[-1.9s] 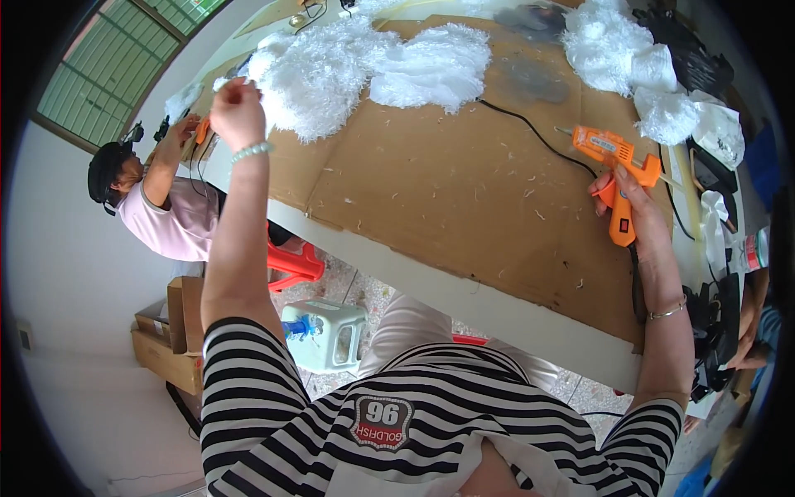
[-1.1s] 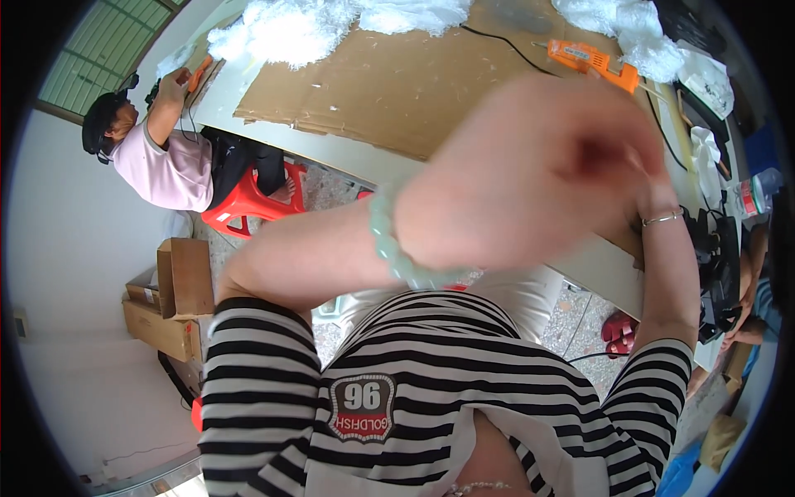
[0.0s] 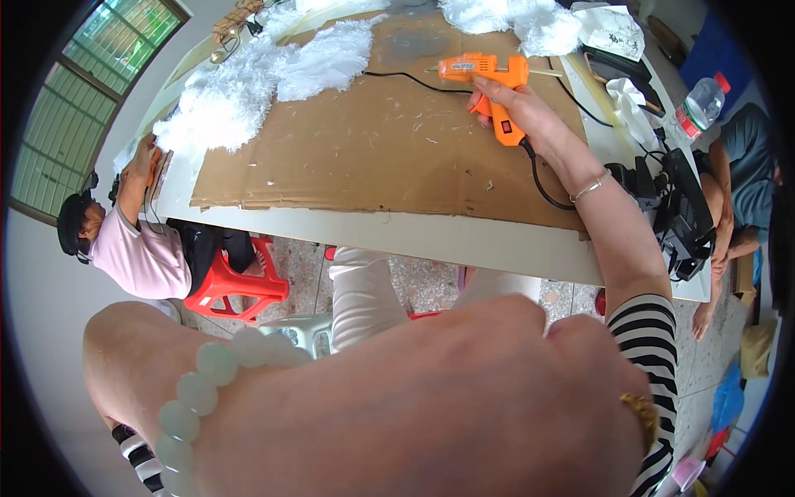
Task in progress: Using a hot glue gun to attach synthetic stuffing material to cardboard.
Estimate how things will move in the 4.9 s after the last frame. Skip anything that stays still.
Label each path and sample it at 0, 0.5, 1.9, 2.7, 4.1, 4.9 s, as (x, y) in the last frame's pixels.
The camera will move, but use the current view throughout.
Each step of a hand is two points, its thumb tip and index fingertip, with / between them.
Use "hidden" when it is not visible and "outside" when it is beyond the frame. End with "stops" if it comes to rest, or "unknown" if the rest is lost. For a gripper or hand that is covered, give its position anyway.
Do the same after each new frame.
orange hot glue gun: (494, 83) (496, 82) (502, 77) (510, 76) (501, 82) (478, 94)
white sole-shaped fluffy fabric piece: hidden hidden (338, 71) (397, 151) (384, 149) (396, 150)
left hand: (441, 450)/(449, 419) (430, 197)/(431, 186) (329, 32)/(339, 27) (337, 156)/(333, 140) (424, 176)/(429, 153) (357, 133)/(345, 132)
right hand: (475, 79)/(472, 99) (478, 77)/(474, 98) (485, 67)/(479, 95) (489, 65)/(482, 84) (483, 70)/(479, 96) (465, 74)/(447, 99)

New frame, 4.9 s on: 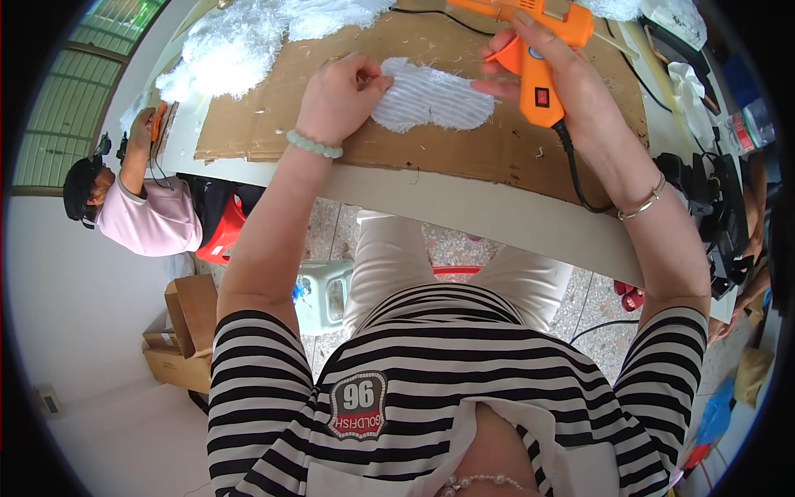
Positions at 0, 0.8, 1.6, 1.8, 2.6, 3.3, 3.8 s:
orange hot glue gun: (535, 43) (531, 46) (578, 35) (577, 32) (562, 29) (551, 23) (553, 44)
left hand: (382, 75)/(367, 73) (332, 81)/(333, 74) (530, 394)/(550, 373) (550, 404)/(576, 387) (506, 87)/(496, 74) (531, 204)/(539, 189) (371, 96)/(434, 107)
right hand: (522, 17)/(496, 44) (510, 23)/(488, 44) (575, 3)/(558, 21) (571, 0)/(555, 20) (555, 1)/(525, 23) outside/(510, 9) outside/(508, 22)

